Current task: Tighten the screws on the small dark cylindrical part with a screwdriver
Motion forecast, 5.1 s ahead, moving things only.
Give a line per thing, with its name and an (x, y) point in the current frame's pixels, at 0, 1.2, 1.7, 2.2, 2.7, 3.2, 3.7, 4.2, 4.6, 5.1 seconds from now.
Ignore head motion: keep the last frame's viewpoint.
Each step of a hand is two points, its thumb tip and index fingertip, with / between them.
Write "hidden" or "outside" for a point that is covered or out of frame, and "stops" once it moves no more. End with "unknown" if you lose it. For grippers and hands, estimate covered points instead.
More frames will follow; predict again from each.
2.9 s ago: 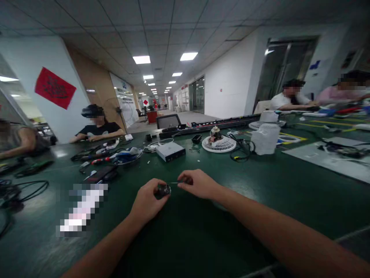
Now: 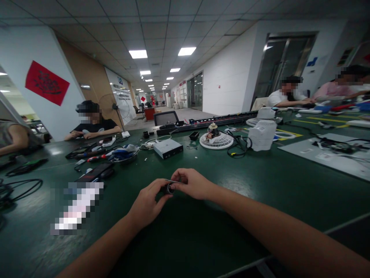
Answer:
left hand: (169, 196)/(172, 185) (165, 192)/(164, 184) (167, 196)/(168, 189) (165, 195)/(167, 186) (165, 194)/(168, 188) (166, 195)/(168, 188) (168, 195)/(171, 186) (171, 199)/(174, 188) (164, 190)/(163, 182) (165, 194)/(166, 187)
right hand: (171, 189)/(172, 184) (177, 181)/(175, 179) (179, 191)/(175, 191) (181, 182)/(184, 185) (179, 189)/(180, 188) (178, 187)/(177, 187) (172, 188)/(174, 186) (171, 195)/(175, 188) (178, 178)/(177, 177) (179, 191)/(176, 190)

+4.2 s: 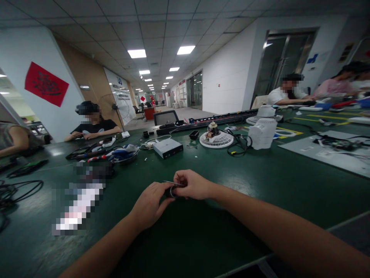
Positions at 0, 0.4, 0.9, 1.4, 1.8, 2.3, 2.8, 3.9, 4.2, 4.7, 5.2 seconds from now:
small dark cylindrical part: (168, 193) (160, 186) (160, 190) (163, 193) (160, 187) (159, 188) (162, 195) (162, 191) (162, 191) (164, 194) (159, 187)
small screwdriver: (176, 185) (178, 177) (179, 186) (181, 185) (184, 175) (180, 174) (177, 178) (181, 186) (181, 186) (182, 186) (178, 187)
small round metal-rimmed cap: (173, 192) (165, 184) (167, 189) (172, 190) (175, 191) (173, 185) (170, 192) (169, 189) (169, 189) (172, 192) hidden
left hand: (171, 198)/(175, 188) (165, 190)/(164, 181) (165, 194)/(167, 186) (168, 196)/(169, 188) (164, 190)/(164, 182) (165, 191)/(164, 183) (168, 199)/(169, 188) (166, 195)/(163, 189) (166, 196)/(162, 191) (167, 198)/(163, 195) (163, 189)/(159, 184)
right hand: (171, 195)/(176, 188) (178, 178)/(177, 177) (179, 190)/(177, 189) (178, 190)/(176, 190) (181, 181)/(182, 182) (174, 187)/(173, 184) (171, 193)/(171, 187) (181, 189)/(180, 189) (178, 189)/(177, 190) (178, 190)/(178, 193) (175, 198)/(177, 189)

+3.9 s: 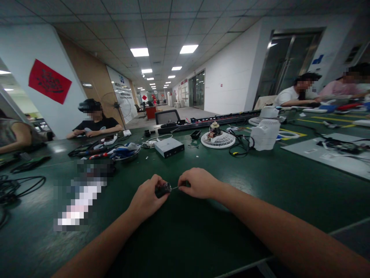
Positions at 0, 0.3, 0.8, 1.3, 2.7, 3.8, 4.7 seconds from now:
small screwdriver: (181, 185) (181, 185) (182, 185) (179, 186) (177, 184) (181, 179) (185, 172)
small round metal-rimmed cap: (169, 188) (170, 188) (173, 191) hidden (172, 192) (169, 185) (184, 187)
left hand: (166, 194)/(163, 188) (166, 195)/(162, 190) (168, 197)/(164, 194) (163, 188)/(160, 182) (169, 200)/(165, 196) (165, 192)/(161, 195) (164, 193)/(160, 193)
right hand: (181, 189)/(180, 189) (179, 189)/(177, 189) (179, 190)/(178, 192) (175, 197)/(177, 188) (174, 194)/(174, 188) (181, 181)/(176, 181) (183, 178)/(185, 180)

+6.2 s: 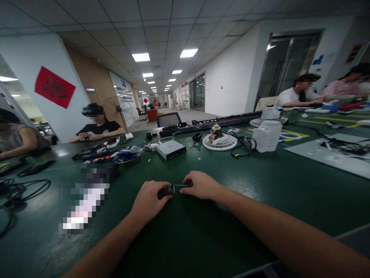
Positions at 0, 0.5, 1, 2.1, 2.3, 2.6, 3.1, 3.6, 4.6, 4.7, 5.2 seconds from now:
small screwdriver: (184, 185) (183, 178) (182, 177) (180, 187) (179, 185) (182, 180) (185, 188) (184, 186) (182, 179) (183, 178) (181, 181)
left hand: (169, 196)/(171, 186) (171, 199)/(172, 190) (172, 200)/(174, 190) (174, 203)/(175, 192) (173, 200)/(175, 189) (169, 195)/(169, 186) (170, 198)/(172, 188) (170, 197)/(171, 188) (171, 196)/(169, 189) (171, 197)/(171, 188) (172, 196)/(172, 186)
right hand: (182, 191)/(183, 186) (178, 195)/(178, 190) (179, 192)/(174, 188) (177, 195)/(178, 194) (176, 191)/(176, 189) (183, 182)/(181, 182) (184, 192)/(181, 192) (183, 190)/(180, 192) (178, 187)/(176, 184) (178, 185)/(174, 183) (176, 189)/(176, 187)

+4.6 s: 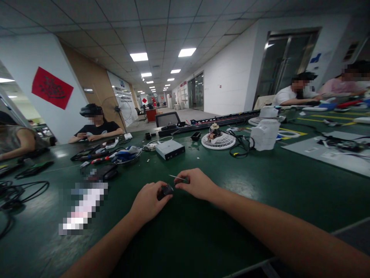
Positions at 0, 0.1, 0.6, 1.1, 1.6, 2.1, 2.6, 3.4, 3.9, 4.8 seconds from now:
small screwdriver: (181, 178) (181, 178) (180, 180) (179, 190) (176, 186) (182, 184) (183, 182) (184, 187) (183, 183) (180, 183)
small round metal-rimmed cap: (175, 185) (175, 188) (172, 188) (173, 197) (173, 191) (170, 185) (171, 189) (172, 191) (172, 189) (177, 195)
left hand: (170, 196)/(168, 189) (170, 197)/(170, 188) (171, 196)/(171, 186) (168, 198)/(174, 193) (171, 196)/(171, 187) (167, 191)/(167, 183) (167, 195)/(169, 184) (168, 196)/(171, 186) (167, 195)/(170, 185) (164, 192)/(165, 185)
right hand: (177, 187)/(175, 184) (177, 184)/(173, 182) (175, 188)/(174, 187) (175, 197)/(172, 190) (173, 191)/(171, 184) (182, 187)/(180, 186) (182, 185)/(179, 184) (183, 189)/(180, 189) (182, 185)/(181, 186) (177, 189)/(179, 186)

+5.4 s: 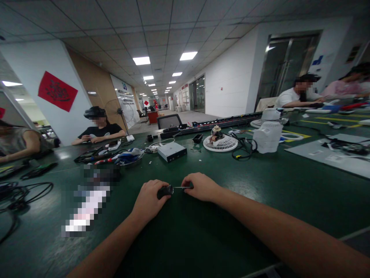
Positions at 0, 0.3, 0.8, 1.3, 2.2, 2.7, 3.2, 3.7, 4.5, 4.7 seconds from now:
small screwdriver: (185, 187) (183, 183) (182, 187) (180, 191) (184, 187) (184, 187) (186, 191) (184, 192) (188, 182) (188, 174)
left hand: (168, 195)/(169, 188) (167, 195)/(169, 189) (173, 198)/(176, 191) (174, 199)/(176, 190) (171, 197)/(172, 189) (171, 198)/(173, 190) (171, 199)/(175, 190) (170, 199)/(174, 191) (166, 195)/(169, 186) (167, 195)/(169, 186)
right hand: (186, 191)/(183, 188) (181, 188)/(178, 185) (178, 192)/(175, 190) (176, 195)/(172, 187) (183, 190)/(178, 190) (182, 191)/(178, 191) (182, 196)/(181, 197) (182, 194)/(180, 196) (186, 185)/(195, 187) (189, 175)/(188, 170)

